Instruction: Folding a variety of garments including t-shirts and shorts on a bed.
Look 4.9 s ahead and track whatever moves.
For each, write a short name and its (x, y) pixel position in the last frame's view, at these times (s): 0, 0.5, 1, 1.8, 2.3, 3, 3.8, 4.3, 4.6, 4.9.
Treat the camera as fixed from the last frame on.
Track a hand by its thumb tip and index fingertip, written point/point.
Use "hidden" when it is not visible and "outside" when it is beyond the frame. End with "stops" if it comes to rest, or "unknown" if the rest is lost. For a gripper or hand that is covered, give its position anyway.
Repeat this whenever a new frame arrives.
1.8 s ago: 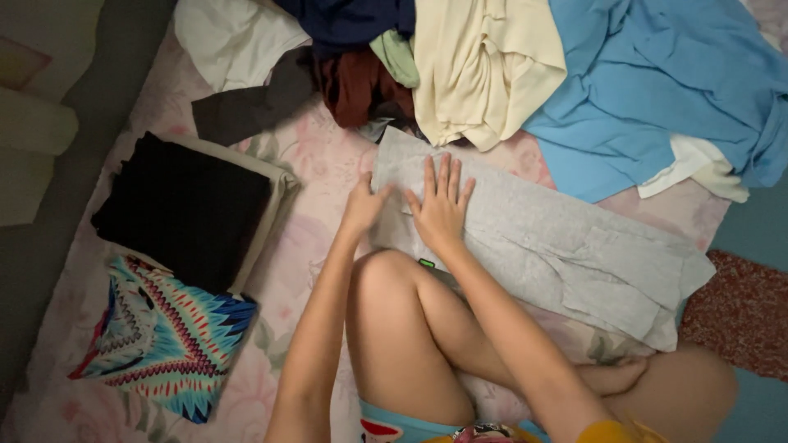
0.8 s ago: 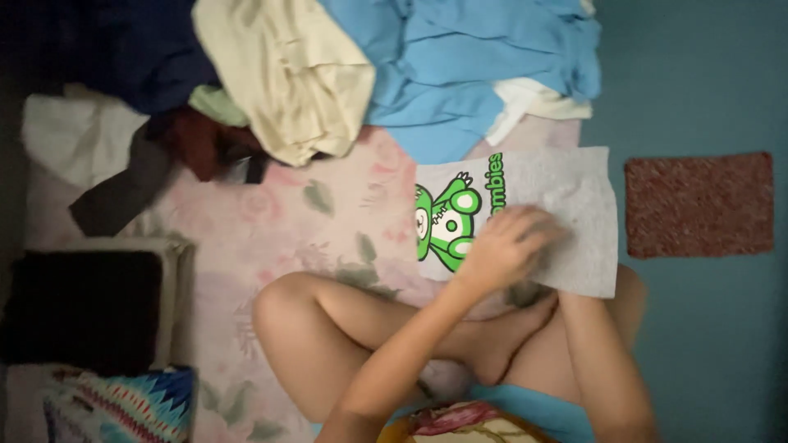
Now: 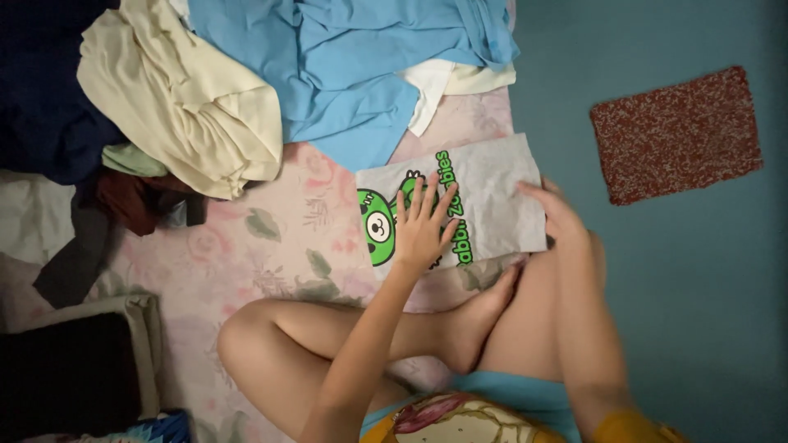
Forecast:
light grey t-shirt with green rabbit print: (453, 206) (451, 210) (453, 213) (442, 212) (442, 222) (328, 273) (402, 234) stops
left hand: (457, 218)/(453, 184) (404, 198)/(393, 165) (402, 200)/(394, 168) (393, 209)/(370, 183) (387, 240)/(378, 224) (408, 296)/(396, 257) (331, 226)/(304, 216) (309, 204)/(304, 198) (318, 231)/(310, 224) (349, 286)/(334, 275)
right hand: (525, 183)/(520, 177) (515, 187)/(529, 171) (393, 214)/(392, 180) (507, 176)/(520, 150) (402, 253)/(414, 214) (445, 251)/(429, 245) (478, 206)/(485, 177) (458, 172)/(465, 164) (444, 214)/(449, 188) (407, 295)/(393, 269)

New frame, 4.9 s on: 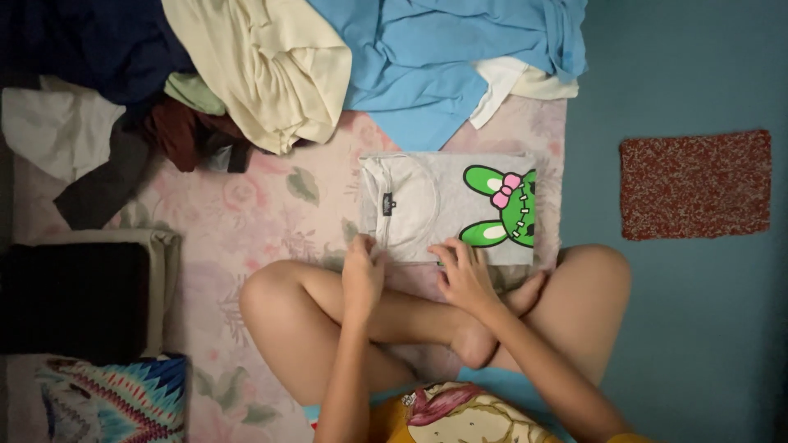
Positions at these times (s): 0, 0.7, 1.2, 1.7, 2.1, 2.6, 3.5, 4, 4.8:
light grey t-shirt with green rabbit print: (448, 208) (447, 208) (408, 219) (476, 207) (501, 207) (455, 222) (442, 213) (439, 213) (453, 245)
left hand: (384, 254)/(371, 240) (389, 218)/(358, 206) (421, 258)/(406, 200) (497, 223)/(488, 180) (544, 209)/(530, 167) (441, 222)/(458, 215) (420, 211)/(401, 186) (434, 211)/(418, 180) (414, 242)/(412, 225)
right hand: (439, 273)/(433, 246) (406, 245)/(418, 212) (452, 231)/(422, 217) (500, 222)/(477, 203) (542, 208)/(526, 185) (472, 227)/(477, 183) (456, 211)/(461, 176) (446, 209)/(455, 174) (483, 229)/(473, 226)

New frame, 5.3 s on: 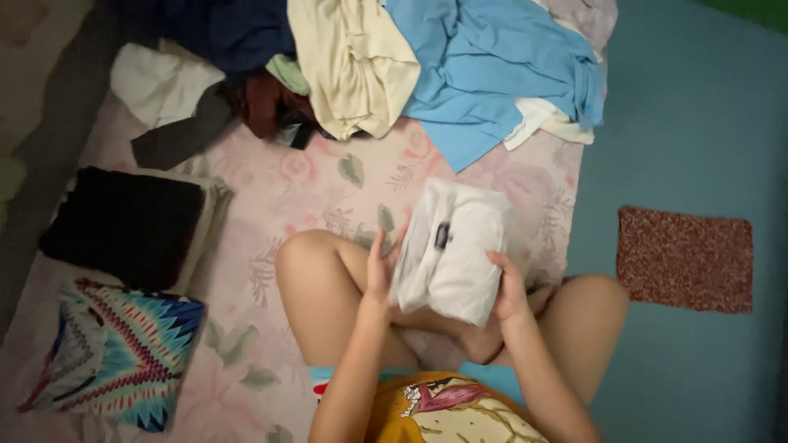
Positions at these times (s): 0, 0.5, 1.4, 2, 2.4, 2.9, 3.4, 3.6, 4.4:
light grey t-shirt with green rabbit print: (452, 251) (379, 230) (72, 398) (66, 396) (51, 396) (78, 306) stops
left hand: (390, 235)/(423, 224) (327, 277)/(343, 250) outside outside outside (38, 332)/outside (227, 186)/(197, 158) (275, 160)/(254, 130) (395, 165)/(393, 139)
right hand: (487, 256)/(467, 250) (432, 254)/(401, 234) (88, 353)/(80, 343) (72, 349)/(78, 341) (80, 341)/(84, 336) (90, 314)/(49, 293) (251, 175)/(231, 140) (302, 148)/(290, 110) (399, 161)/(399, 135)

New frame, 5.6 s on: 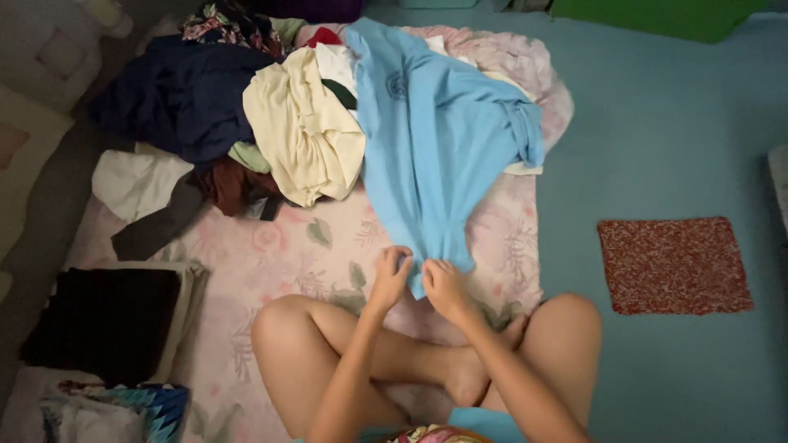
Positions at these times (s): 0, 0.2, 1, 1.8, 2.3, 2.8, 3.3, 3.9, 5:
light blue printed t-shirt: (437, 141) (447, 164) (440, 303) (378, 189) (428, 190) (424, 171) (421, 183) (424, 204) (417, 197)
left hand: (414, 260)/(408, 253) (405, 251)/(393, 234) (338, 233)/(356, 222) (118, 96)/(77, 73) (400, 179)/(399, 157) (369, 299)/(340, 265) (329, 264)/(318, 255) (340, 338)/(318, 314) (335, 308)/(342, 308)
right hand: (426, 271)/(427, 269) (437, 296)/(435, 297) outside outside (554, 146)/(551, 141) (506, 286)/(530, 262) (544, 252)/(541, 244) (569, 323)/(571, 308) (488, 332)/(505, 284)

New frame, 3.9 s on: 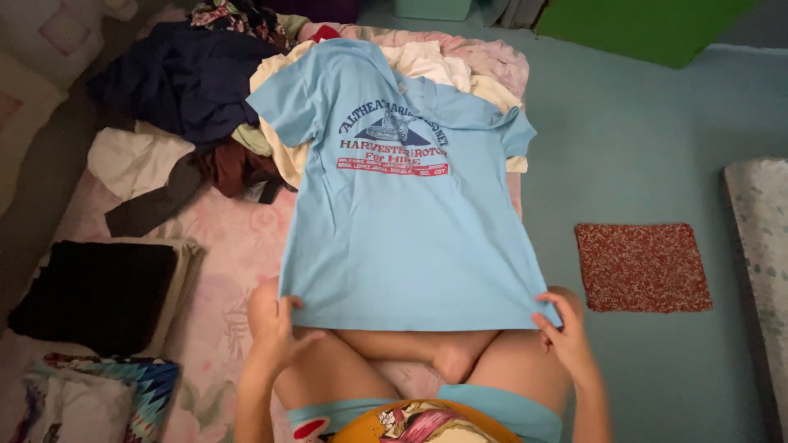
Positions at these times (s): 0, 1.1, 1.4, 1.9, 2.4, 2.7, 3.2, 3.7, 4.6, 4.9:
light blue printed t-shirt: (404, 197) (398, 189) (410, 191) (408, 178) (371, 283) (407, 250) (463, 26) (365, 222) (374, 210) (385, 235)
left hand: (315, 327)/(294, 302) (313, 293)/(319, 294) (333, 297)/(329, 289) (269, 290)/(279, 262) (171, 333)/(142, 338) (222, 241)/(212, 186) unknown
right hand: (533, 316)/(535, 303) (459, 324)/(475, 277) (436, 295)/(426, 276) (582, 275)/(580, 258) (730, 336)/(675, 314) (641, 200)/(605, 161) (645, 139)/(656, 120) (371, 439)/(357, 424) (517, 249)/(521, 237) (570, 308)/(568, 294)

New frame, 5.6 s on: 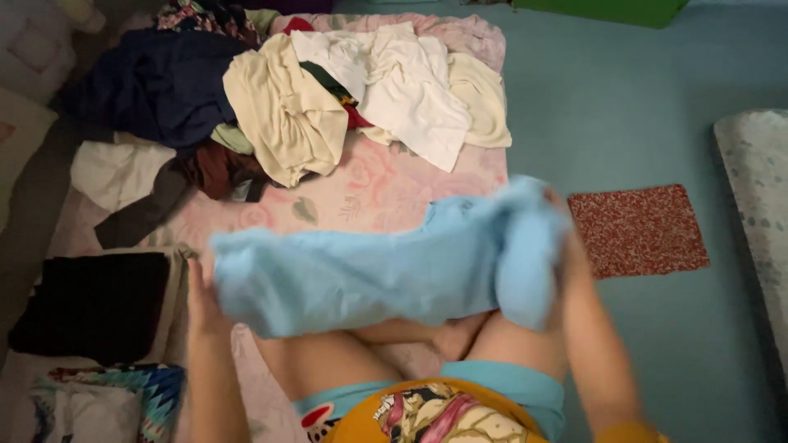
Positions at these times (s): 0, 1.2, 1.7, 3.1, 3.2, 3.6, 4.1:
light blue printed t-shirt: (394, 265) (404, 277) (419, 286) (417, 319) (418, 317) (419, 310) (430, 361)
left hand: (202, 264)/(235, 247) (300, 308)/(284, 308) (315, 299)/(292, 298) (272, 353)/(267, 355) (284, 353)/(266, 355) (195, 358)/(191, 366) (154, 348)/(148, 345)
right hand: (530, 230)/(518, 222) (500, 282)/(505, 277) (581, 280)/(582, 286) (585, 347)/(599, 362) (574, 343)/(588, 348) (641, 326)/(645, 318) unknown

